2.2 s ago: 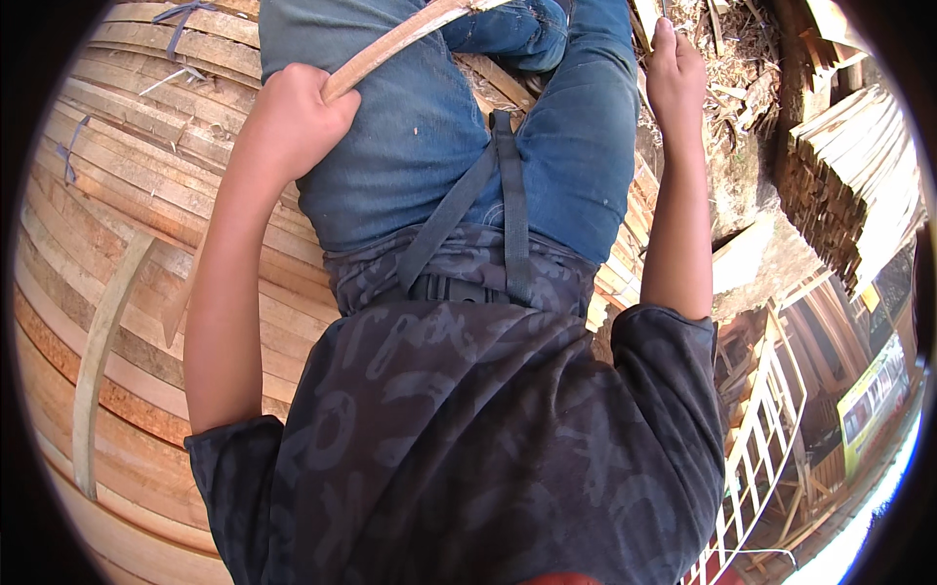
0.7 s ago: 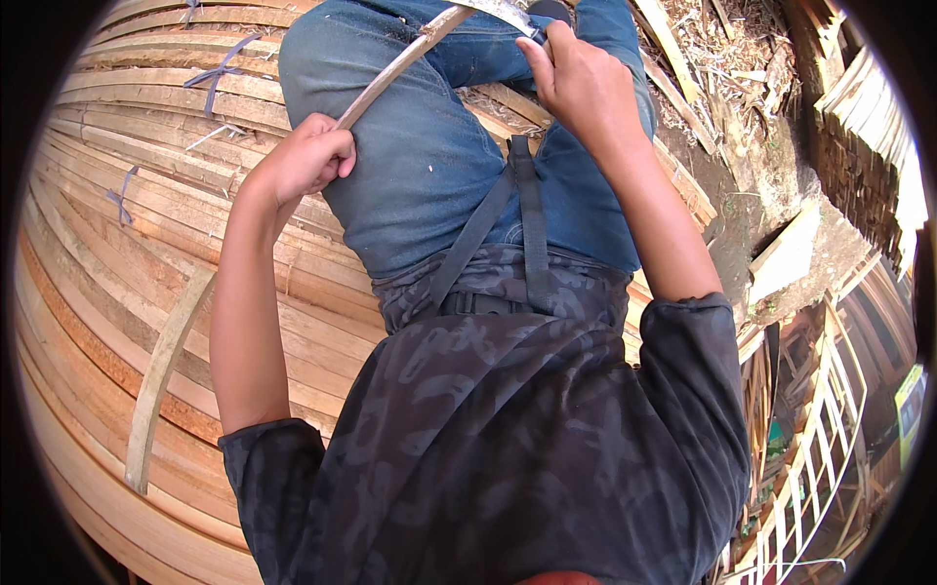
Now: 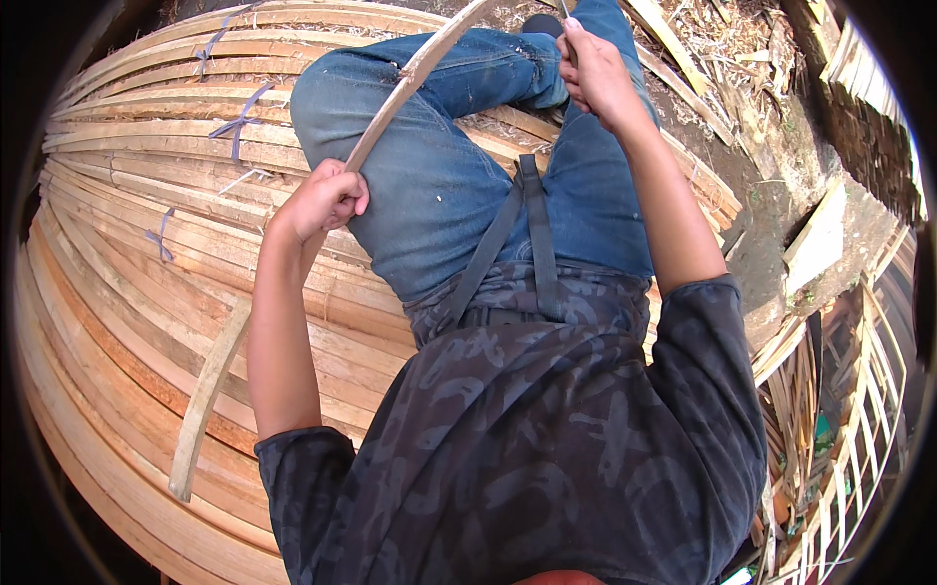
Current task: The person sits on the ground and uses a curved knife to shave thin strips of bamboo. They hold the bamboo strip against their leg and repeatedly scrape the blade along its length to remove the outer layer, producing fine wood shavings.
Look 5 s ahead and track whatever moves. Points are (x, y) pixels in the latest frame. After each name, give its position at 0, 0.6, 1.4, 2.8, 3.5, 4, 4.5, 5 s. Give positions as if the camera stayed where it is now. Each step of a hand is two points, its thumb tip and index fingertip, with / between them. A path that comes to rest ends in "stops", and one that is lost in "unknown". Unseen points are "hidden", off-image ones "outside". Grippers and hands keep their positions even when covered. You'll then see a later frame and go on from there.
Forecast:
long notched wooden strip: (369, 140) (369, 130) (371, 132) (412, 148) (410, 146) (411, 141) (411, 148) (402, 147)
curved knife with dark handle: (565, 12) outside outside outside (558, 30) (558, 18) (561, 24) (603, 37)
left hand: (357, 188)/(355, 208) (362, 175)/(352, 191) (361, 174)/(349, 187) (402, 179)/(382, 189) stops
right hand: (562, 30)/(571, 58) (519, 18)/(551, 27) (569, 4)/(597, 12) (594, 29)/(606, 33) (604, 56)/(613, 57) (578, 52)/(591, 56) (604, 50)/(612, 50) (585, 51)/(603, 82)

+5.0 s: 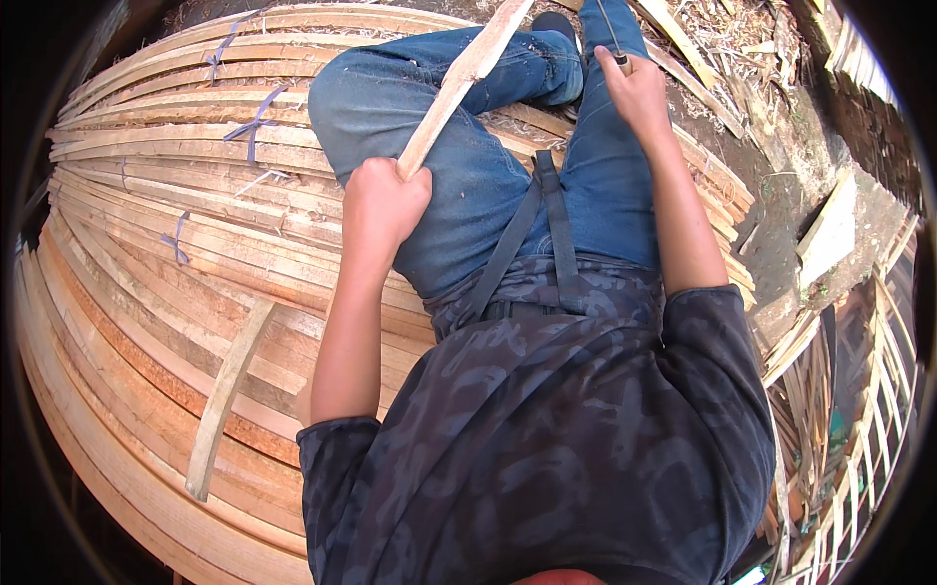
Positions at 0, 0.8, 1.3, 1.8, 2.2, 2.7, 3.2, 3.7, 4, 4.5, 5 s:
curved knife with dark handle: (611, 32) (525, 50) (646, 19) (524, 65) (520, 45) (517, 45) (513, 45) (516, 29) (569, 3) (531, 17) (540, 24)
right hand: (593, 47)/(613, 77) (558, 69)/(569, 67) (653, 33)/(667, 37) (540, 87)/(561, 91) (551, 60)/(561, 59) outside (529, 67)/(550, 70) (553, 40)/(568, 39) (602, 3)/(610, 7) (536, 36)/(561, 36) (580, 37)/(591, 34)

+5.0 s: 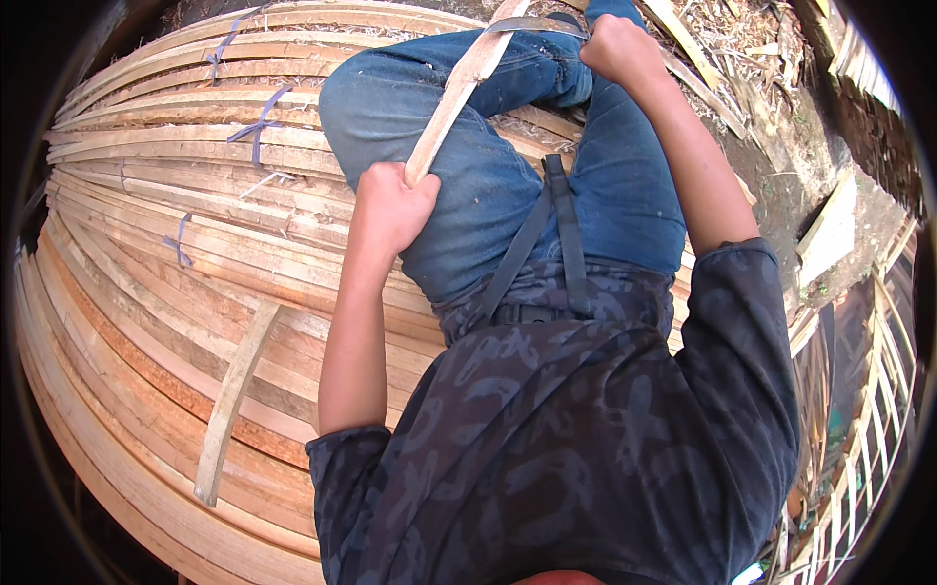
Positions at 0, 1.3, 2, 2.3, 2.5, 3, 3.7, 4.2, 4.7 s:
long notched wooden strip: (425, 152) (407, 165) (379, 181) (389, 194) (397, 188) (408, 165) stops
curved knife with dark handle: (553, 25) (710, 16) (499, 52) (456, 72) (441, 60) (436, 38) hidden hidden outside
left hand: (428, 178)/(412, 192) (415, 192)/(402, 209) (387, 208)/(389, 237) (405, 216)/(409, 248) (411, 209)/(409, 239) (425, 185)/(422, 215) (427, 174)/(430, 204) stops
right hand: (594, 40)/(603, 37) (702, 25)/(710, 35) (518, 88)/(530, 85) (487, 87)/(505, 81) (475, 73)/(494, 67) (482, 35)/(491, 34) outside outside (495, 2)/(512, 4)

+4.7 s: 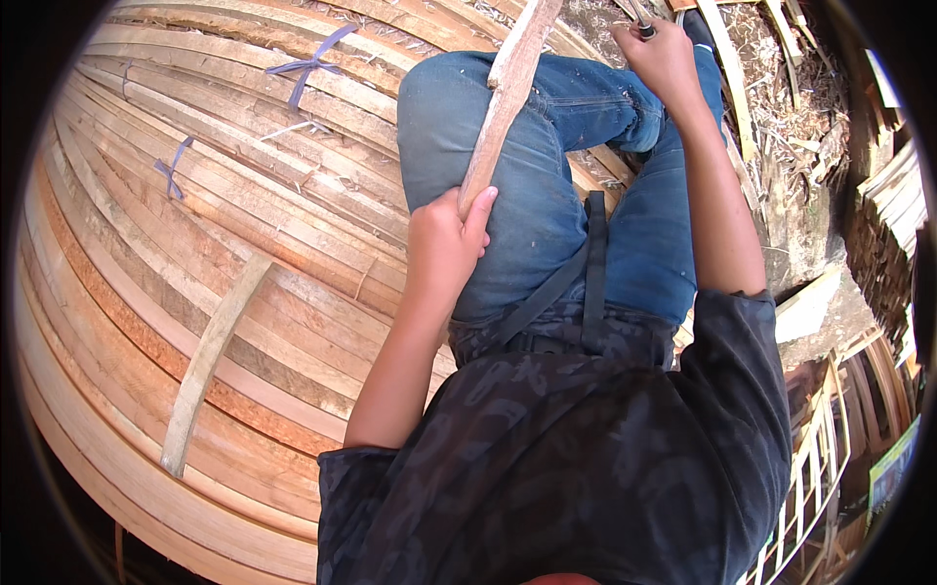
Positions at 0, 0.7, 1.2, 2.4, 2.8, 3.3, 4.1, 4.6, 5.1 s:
long notched wooden strip: (480, 170) (483, 161) (490, 164) (501, 160) (502, 161) (500, 156) (491, 171) (500, 164) (499, 161)
curved knife with dark handle: (635, 13) (537, 55) (544, 63) (580, 28) (657, 22) (572, 31) (557, 40) (594, 22) (566, 42)
left hand: (492, 190)/(479, 218) (496, 183)/(487, 208) (500, 184)/(478, 211) (511, 179)/(482, 208) (509, 185)/(481, 214) (510, 177)/(484, 205) (499, 194)/(493, 212) (501, 189)/(493, 204) (504, 186)/(489, 200)
right hand: (617, 34)/(630, 42) (566, 96)/(582, 82) (565, 85)/(585, 93) (609, 48)/(631, 54) (650, 41)/(673, 60) (599, 45)/(614, 50) (560, 63)/(590, 79) (606, 44)/(622, 44) (586, 70)/(601, 71)

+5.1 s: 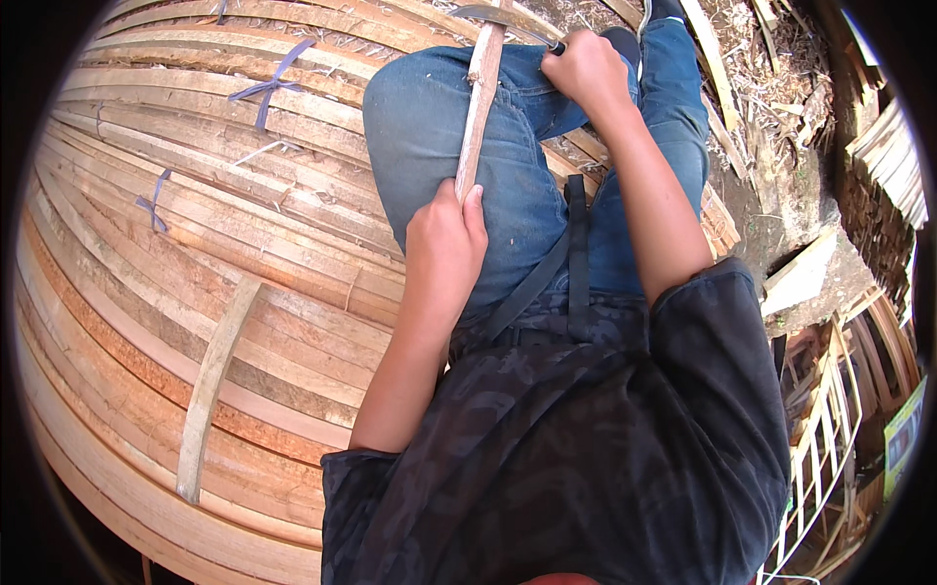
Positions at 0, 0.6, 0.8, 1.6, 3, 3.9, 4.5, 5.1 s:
long notched wooden strip: (468, 161) (471, 159) (468, 159) (461, 166) (461, 180) (472, 170) (464, 164) (466, 172)
curved knife with dark handle: (527, 29) (557, 6) (513, 22) (530, 53) outside outside outside outside
left hand: (475, 185)/(463, 201) (476, 183)/(464, 197) (476, 187)/(464, 203) (461, 203)/(450, 212) (455, 216)/(447, 226) (464, 206)/(452, 215) stops
right hand: (550, 56)/(567, 55) (563, 33)/(582, 35) (550, 36)/(567, 36) (552, 77)/(566, 80) (620, 21)/(636, 18) outside (617, 7)/(633, 10) (630, 2)/(651, 12)

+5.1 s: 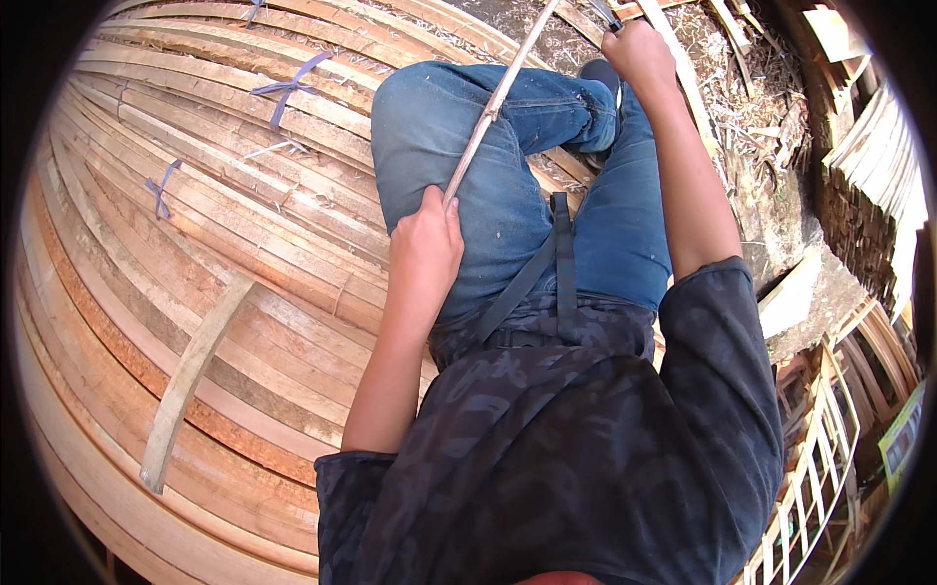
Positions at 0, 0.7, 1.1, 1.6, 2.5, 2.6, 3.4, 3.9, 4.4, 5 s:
long notched wooden strip: (460, 171) (440, 174) (447, 172) (460, 167) (449, 184) (451, 181) (453, 177) (447, 171) (449, 170) (441, 171)
curved knife with dark handle: (603, 12) (523, 72) (542, 56) (603, 18) (547, 89) (550, 83) (589, 24) (545, 86) (561, 37) (566, 52)
right hand: (610, 29)/(629, 38) (547, 99)/(568, 105) (574, 75)/(591, 75) (620, 30)/(632, 33) (585, 105)/(594, 103) (588, 100)/(595, 96) (592, 42)/(610, 50) (575, 107)/(586, 110) (601, 48)/(611, 52) (532, 74)/(565, 96)

